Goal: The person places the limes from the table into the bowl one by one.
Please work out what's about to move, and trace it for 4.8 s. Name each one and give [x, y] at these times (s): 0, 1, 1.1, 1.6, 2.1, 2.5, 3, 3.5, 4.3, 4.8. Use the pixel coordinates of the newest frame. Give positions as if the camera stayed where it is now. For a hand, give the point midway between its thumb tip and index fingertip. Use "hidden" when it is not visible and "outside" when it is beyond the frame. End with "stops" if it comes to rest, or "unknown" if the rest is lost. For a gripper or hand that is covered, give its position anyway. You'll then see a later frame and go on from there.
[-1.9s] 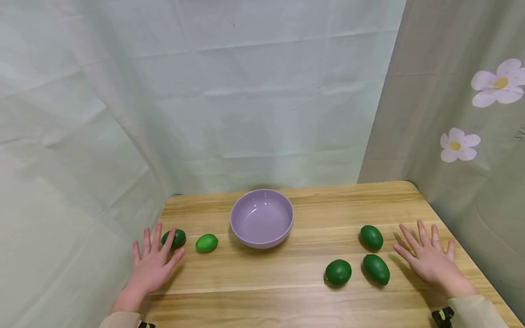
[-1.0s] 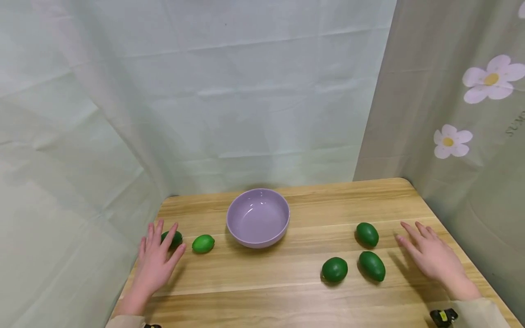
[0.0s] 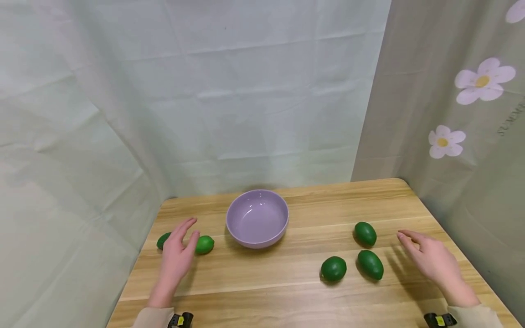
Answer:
left hand: [187, 226] [213, 218] [216, 219] [229, 229] [226, 222] [226, 223] [223, 222] [221, 222] [234, 232] [238, 239]
right hand: [391, 234] [387, 236] [385, 236] [383, 237] [381, 237] [380, 235] [377, 235] [374, 234] [371, 234] [369, 235]

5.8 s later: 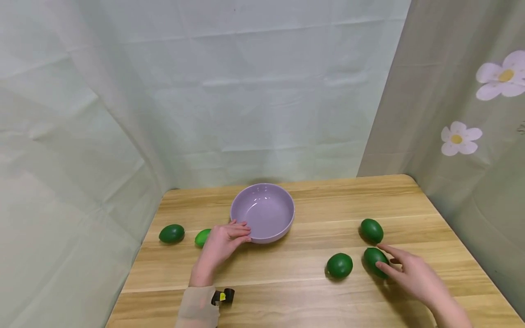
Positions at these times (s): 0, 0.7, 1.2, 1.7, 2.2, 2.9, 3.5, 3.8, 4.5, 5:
dark green lime: [377, 262] [377, 261] [377, 261] [373, 252] [364, 245] [345, 230] [323, 220] [315, 217] [293, 215] [283, 214]
right hand: [368, 255] [362, 257] [363, 257] [361, 250] [350, 242] [331, 227] [308, 219] [299, 216] [278, 214] [268, 213]

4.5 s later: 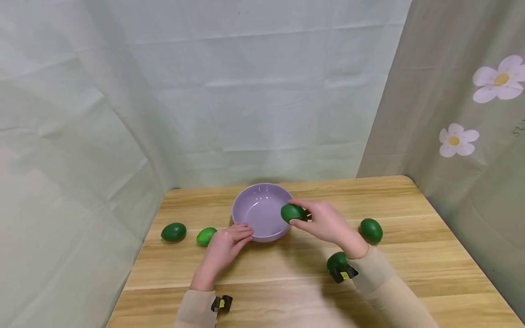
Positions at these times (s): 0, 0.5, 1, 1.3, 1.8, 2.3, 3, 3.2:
dark green lime: [294, 214] [284, 213] [275, 211] [273, 213] [269, 211] [260, 211] stops
right hand: [280, 213] [269, 212] [260, 211] [258, 211] [252, 210] [245, 210] stops

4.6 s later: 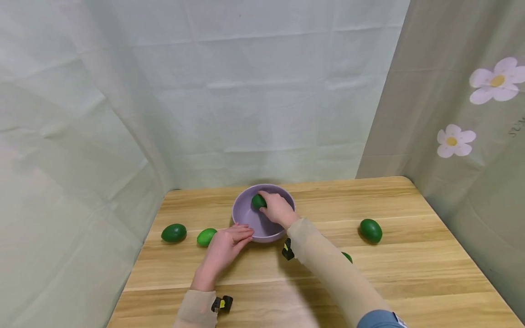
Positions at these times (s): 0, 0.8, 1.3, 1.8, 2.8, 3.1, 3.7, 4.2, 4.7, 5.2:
right hand: [250, 200] [249, 200] [249, 200] [249, 199] [261, 195] [270, 200] [290, 213] [305, 222] [323, 240] [335, 252]

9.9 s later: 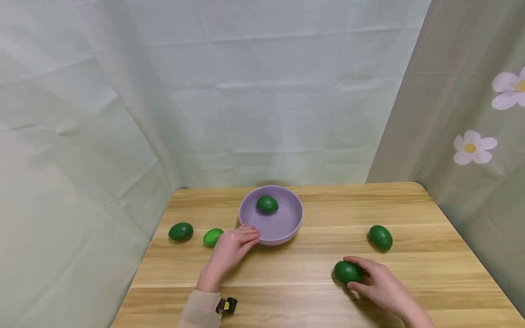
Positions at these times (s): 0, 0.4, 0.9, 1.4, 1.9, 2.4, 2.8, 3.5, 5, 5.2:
dark green lime: [349, 272] [349, 272] [349, 273] [349, 274] [348, 273] [349, 274] [349, 273] [350, 272] [340, 258] [338, 256]
right hand: [335, 272] [336, 272] [335, 273] [335, 274] [335, 274] [336, 273] [336, 273] [336, 271] [326, 258] [325, 257]

